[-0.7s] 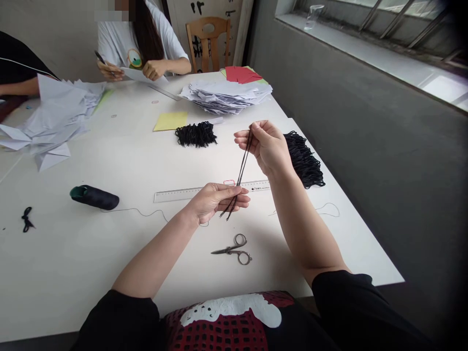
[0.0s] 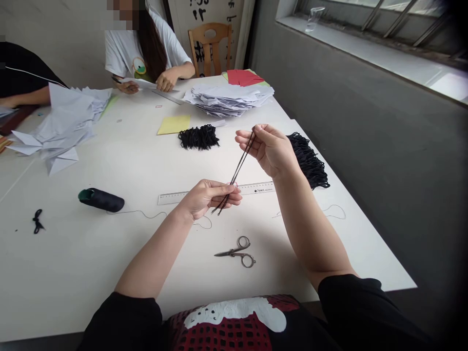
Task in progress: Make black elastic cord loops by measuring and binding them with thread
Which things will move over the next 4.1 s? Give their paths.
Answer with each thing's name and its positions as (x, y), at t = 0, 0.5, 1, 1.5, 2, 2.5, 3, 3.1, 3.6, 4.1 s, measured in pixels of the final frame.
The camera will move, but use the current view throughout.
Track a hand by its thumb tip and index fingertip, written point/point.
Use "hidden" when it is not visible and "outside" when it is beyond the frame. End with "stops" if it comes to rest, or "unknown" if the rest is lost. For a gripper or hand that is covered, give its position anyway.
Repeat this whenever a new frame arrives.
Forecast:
black elastic cord: (238, 168) (237, 173) (249, 172) (249, 164) (251, 176) (238, 184) (234, 183) (232, 183) (220, 175) (204, 166)
left hand: (238, 185)/(239, 191) (235, 188)/(236, 195) (240, 201)/(238, 206) (239, 201)/(238, 206) (231, 202)/(229, 205) (226, 201)/(224, 205) (218, 177)/(220, 172) (233, 186)/(231, 178) (224, 177)/(221, 182) (209, 168)/(207, 159)
right hand: (252, 122)/(257, 131) (245, 128)/(257, 135) (259, 120)/(269, 128) (270, 109)/(272, 122) (251, 141)/(253, 146) (240, 180)/(238, 184) (236, 182)/(234, 187) (235, 182)/(232, 186) (226, 170)/(226, 175) (210, 169)/(211, 173)

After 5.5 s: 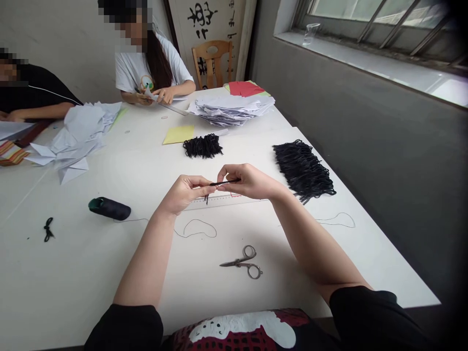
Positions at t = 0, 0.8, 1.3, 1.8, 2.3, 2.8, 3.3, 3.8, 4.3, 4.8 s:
black elastic cord: (219, 182) (213, 184) (204, 172) (206, 173) (212, 174) (216, 181) (215, 177) (216, 181) (221, 180) (230, 194)
left hand: (218, 189)/(216, 191) (216, 184)/(214, 188) (204, 168)/(204, 172) (209, 171)/(207, 174) (213, 173)/(214, 176) (212, 179)/(216, 184) (210, 179)/(213, 184) (217, 177)/(215, 186) (221, 185)/(218, 191) (231, 198)/(233, 188)
right hand: (218, 188)/(221, 186) (217, 175)/(222, 180) (214, 178)/(218, 184) (212, 173)/(207, 176) (216, 174)/(213, 178) (222, 180)/(219, 181) (225, 176)/(224, 175) (221, 170)/(226, 178) (233, 166)/(237, 174) (229, 188)/(236, 192)

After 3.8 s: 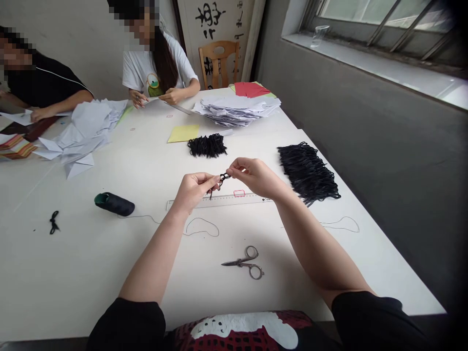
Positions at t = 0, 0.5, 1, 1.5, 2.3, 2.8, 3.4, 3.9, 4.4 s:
black elastic cord: (222, 179) (227, 179) (236, 193) (233, 186) (330, 155) (328, 180) hidden hidden hidden
left hand: (223, 176)/(220, 184) (227, 184)/(223, 190) (236, 197)/(238, 187) (239, 186)/(237, 188) (247, 205)/(245, 189) (247, 207)/(244, 190) (247, 207)/(244, 190) (250, 207)/(240, 182) (126, 198)/(76, 193)
right hand: (227, 169)/(231, 177) (239, 165)/(243, 173) (235, 187)/(241, 191) (234, 177)/(236, 180) (334, 151)/(332, 155) (329, 166)/(331, 171) (342, 169)/(339, 167) (258, 197)/(258, 176) (246, 210)/(244, 190)

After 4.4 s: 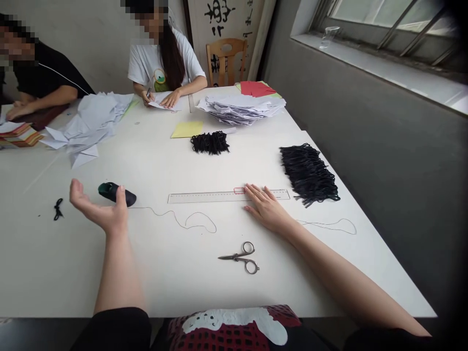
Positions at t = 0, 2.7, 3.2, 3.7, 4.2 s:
thin black thread strand: (179, 221) (253, 288) (227, 270) (184, 256) (145, 243)
left hand: (129, 189)/(81, 181) (117, 185)/(91, 180) (196, 200)/(192, 210) (132, 196)/(130, 193) (267, 221)/(269, 211)
right hand: (245, 207)/(244, 188) (330, 213)/(334, 223) (275, 188)/(275, 194) (325, 188)/(319, 195) (258, 211)/(257, 217)

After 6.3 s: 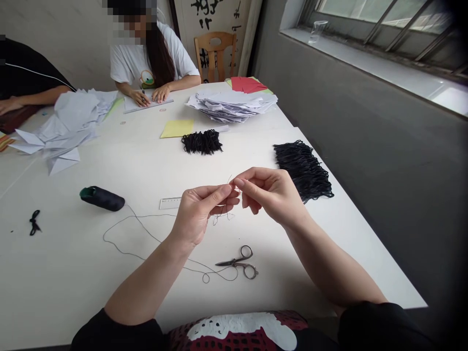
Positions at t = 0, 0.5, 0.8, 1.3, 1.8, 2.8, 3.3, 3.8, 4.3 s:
left hand: (230, 185)/(234, 188) (235, 189)/(238, 191) (237, 190)/(240, 193) (234, 188)/(238, 193) (232, 191)/(237, 200) (234, 192)/(238, 201) (232, 189)/(236, 198) (234, 191)/(238, 200) (235, 192)/(240, 199)
right hand: (231, 183)/(233, 190) (229, 186)/(234, 191) (229, 187)/(232, 191) (229, 182)/(222, 183) (233, 183)/(227, 190) (233, 182)/(232, 191) (235, 181)/(228, 186) (230, 185)/(223, 188) (230, 186)/(231, 193)

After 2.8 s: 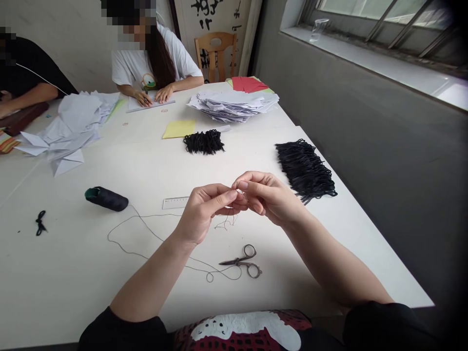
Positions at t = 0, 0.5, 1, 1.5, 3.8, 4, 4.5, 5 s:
thin black thread strand: (135, 253) (135, 253) (136, 253) (136, 253) (167, 264) (140, 259) stops
left hand: (238, 190)/(242, 199) (236, 188)/(240, 196) (238, 190)/(242, 198) (239, 190)/(244, 197) (183, 181)/(186, 171) (241, 198)/(243, 191) (244, 193)/(243, 199) (244, 194)/(242, 199)
right hand: (237, 181)/(236, 189) (239, 179)/(232, 185) (234, 184)/(227, 187) (234, 185)/(235, 192) (371, 134)/(372, 135) (260, 187)/(265, 193) (240, 190)/(234, 193) (245, 179)/(248, 189)

